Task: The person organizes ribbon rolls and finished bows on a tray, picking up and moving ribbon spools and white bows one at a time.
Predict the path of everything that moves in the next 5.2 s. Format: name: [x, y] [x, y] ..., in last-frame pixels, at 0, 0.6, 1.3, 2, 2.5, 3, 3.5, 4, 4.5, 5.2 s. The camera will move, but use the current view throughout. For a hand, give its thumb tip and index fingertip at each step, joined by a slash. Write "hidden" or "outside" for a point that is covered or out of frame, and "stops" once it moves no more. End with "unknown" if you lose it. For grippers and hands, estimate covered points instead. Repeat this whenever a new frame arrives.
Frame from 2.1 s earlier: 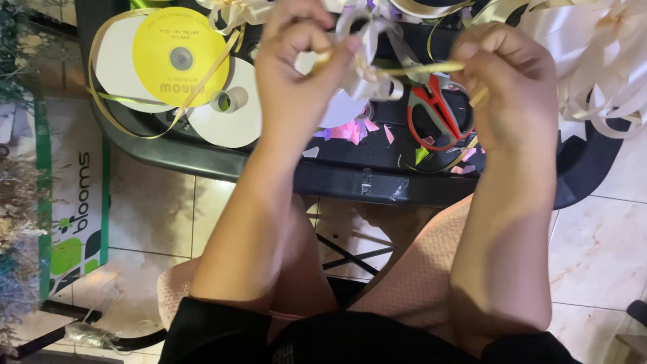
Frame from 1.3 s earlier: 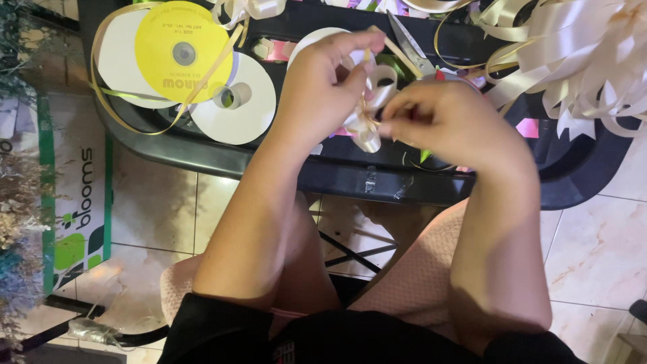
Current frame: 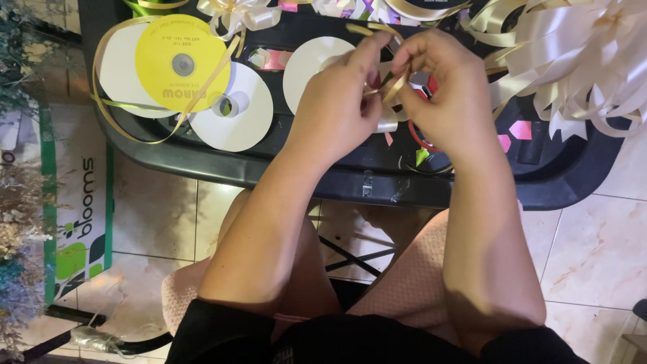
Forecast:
small cream bow with gold tie: [386, 103] [394, 115] [390, 115] [391, 112] [381, 112] [376, 113] [363, 105] [378, 109] [259, 18] hidden
length of cream satin ribbon: hidden hidden hidden hidden hidden hidden hidden hidden [342, 81] [333, 67]
white ribbon spool: [318, 71] [318, 71] [318, 71] [318, 71] [318, 71] [318, 71] [318, 71] [318, 71] [318, 71] [324, 85]
left hand: [365, 100]/[391, 37] [381, 72]/[398, 10] [378, 84]/[392, 39] [363, 85]/[383, 102] [368, 81]/[367, 90] [378, 53]/[394, 82] [340, 33]/[360, 41] [361, 44]/[381, 28] outside [309, 57]/[321, 56]
right hand: [416, 91]/[397, 69] [414, 87]/[391, 90] [392, 82]/[395, 72] [399, 90]/[393, 93] [412, 97]/[415, 106] [402, 130]/[406, 140] [409, 164]/[400, 179] [401, 138]/[381, 99] [453, 51]/[470, 18] [365, 122]/[343, 76]

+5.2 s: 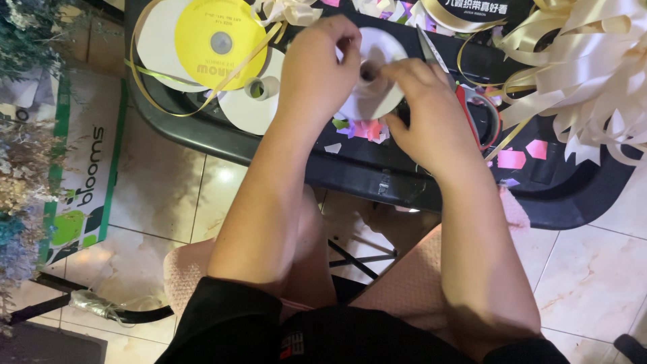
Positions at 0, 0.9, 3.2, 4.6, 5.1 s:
length of cream satin ribbon: [372, 61] [460, 32] [516, 99] [433, 60] [385, 109]
white ribbon spool: [368, 74] [381, 67] [392, 81] stops
left hand: [348, 49]/[359, 49] [351, 40]/[378, 25] [376, 41]/[369, 56] outside/[195, 12] [303, 29]/[289, 7]
right hand: [392, 119]/[378, 71] [476, 55]/[486, 43] outside outside [462, 58]/[475, 54]

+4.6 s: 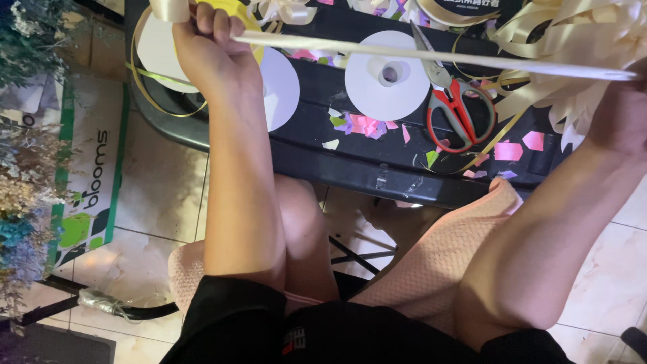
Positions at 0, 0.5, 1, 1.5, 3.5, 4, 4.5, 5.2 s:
length of cream satin ribbon: [425, 55] [374, 102] [410, 42] [401, 11] [381, 138] stops
large cream satin bow: hidden hidden hidden hidden hidden [446, 32] [428, 42] [427, 42]
left hand: [186, 3]/[194, 15] [299, 29]/[285, 8] [389, 17]/[418, 21] outside/[293, 7] outside outside unknown
right hand: outside [455, 52]/[468, 48] [416, 74]/[404, 48] [468, 32]/[453, 48] [454, 46]/outside [449, 27]/[456, 6] [440, 30]/[444, 11] [450, 39]/[454, 14]

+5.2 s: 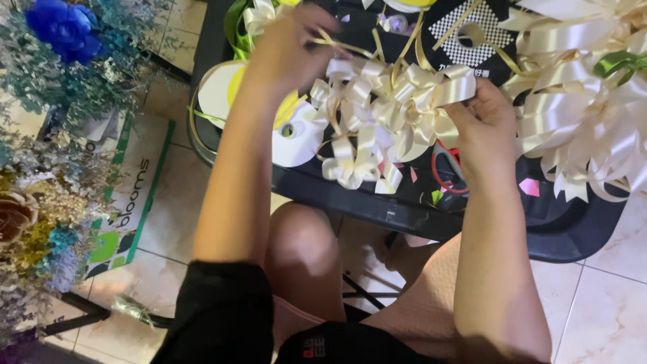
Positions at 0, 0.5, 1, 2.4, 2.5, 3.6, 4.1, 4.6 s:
large cream satin bow: [427, 101] [433, 102] [441, 100] [450, 101] [457, 99] [436, 96] [168, 82] [308, 62]
left hand: [332, 53]/[333, 27] [336, 95]/[342, 84] [345, 1]/[340, 1] [295, 75]/[302, 66] [280, 73]/[283, 85] [428, 96]/[421, 56] [174, 60]/[117, 51] [299, 53]/[288, 47]
right hand: [445, 99]/[447, 82] [452, 96]/[457, 80] [453, 98]/[458, 80] [475, 95]/[475, 83] [478, 92]/[477, 77] [448, 98]/[459, 84] [431, 99]/[428, 90] [359, 138]/[344, 126]

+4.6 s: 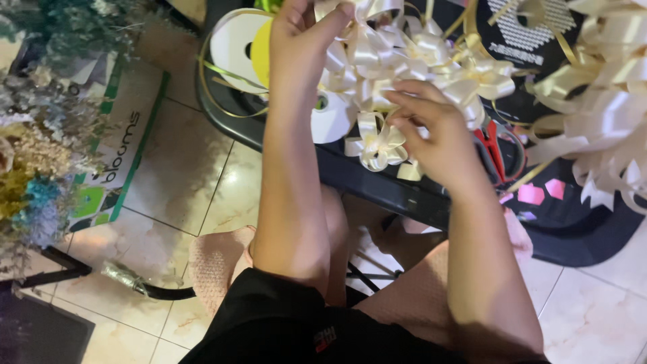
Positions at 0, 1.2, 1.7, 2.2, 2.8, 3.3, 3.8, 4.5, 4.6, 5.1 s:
large cream satin bow: [359, 20] [388, 67] [424, 63] [424, 49] [343, 33] [374, 38] [445, 54] [263, 36] [241, 33] [297, 34]
small cream looped bow: [377, 142] [377, 142] [377, 142] [377, 142] [380, 142] [452, 92] [435, 99] hidden hidden hidden
cream satin bow with tails: [369, 66] [369, 66] [369, 66] [369, 66] [369, 66] [369, 66] [369, 66] [369, 66] [369, 66] [399, 67]
left hand: [350, 8]/outside [397, 72]/[410, 51] [431, 80]/[445, 51] [424, 49]/[435, 48] [326, 16]/[327, 23] [393, 26]/[371, 10] [458, 69]/[463, 48] outside/[286, 24] outside/[269, 43] [329, 41]/[330, 34]
right hand: [400, 119]/[385, 103] [422, 120]/[414, 124] [441, 101]/[428, 95] [436, 99]/[427, 89] [392, 170]/[389, 156] [485, 102]/[477, 71] [463, 95]/[464, 92] [427, 92]/[420, 83] [411, 99]/[404, 82] [381, 124]/[387, 85]

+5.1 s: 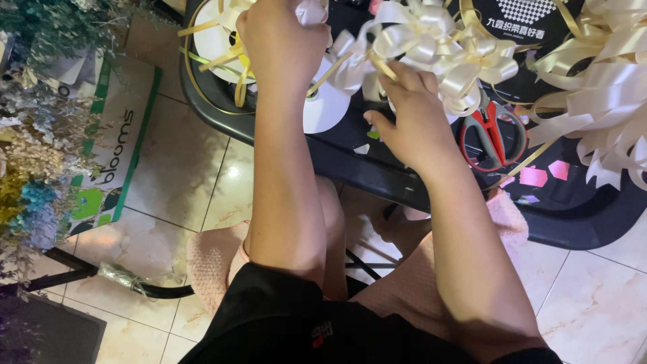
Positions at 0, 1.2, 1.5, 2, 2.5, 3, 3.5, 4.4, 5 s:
large cream satin bow: [278, 20] [370, 19] [418, 31] [405, 27] [394, 26] [386, 29] [389, 23] [268, 17] [366, 18]
cream satin bow with tails: [389, 51] [450, 97] [443, 47] [437, 43] [433, 45] hidden hidden hidden hidden
cream satin bow: [475, 61] [475, 61] [475, 61] [475, 61] [475, 61] [475, 61] [475, 61] [393, 48] [397, 49]
left hand: [312, 26]/[313, 18] [386, 1]/[367, 24] [440, 41]/[436, 33] [415, 38]/[421, 10] [414, 27]/[412, 14] [405, 16]/[403, 8] [394, 21]/[399, 26] outside/[283, 7] [384, 19]/[379, 4]
right hand: [372, 111]/[377, 70] [423, 81]/[431, 73] [425, 61]/[427, 68] [442, 58]/[441, 68] [433, 62]/[458, 54] [400, 69]/[401, 40] [380, 88]/[388, 46] [396, 92]/[409, 58] [430, 65]/[414, 38]

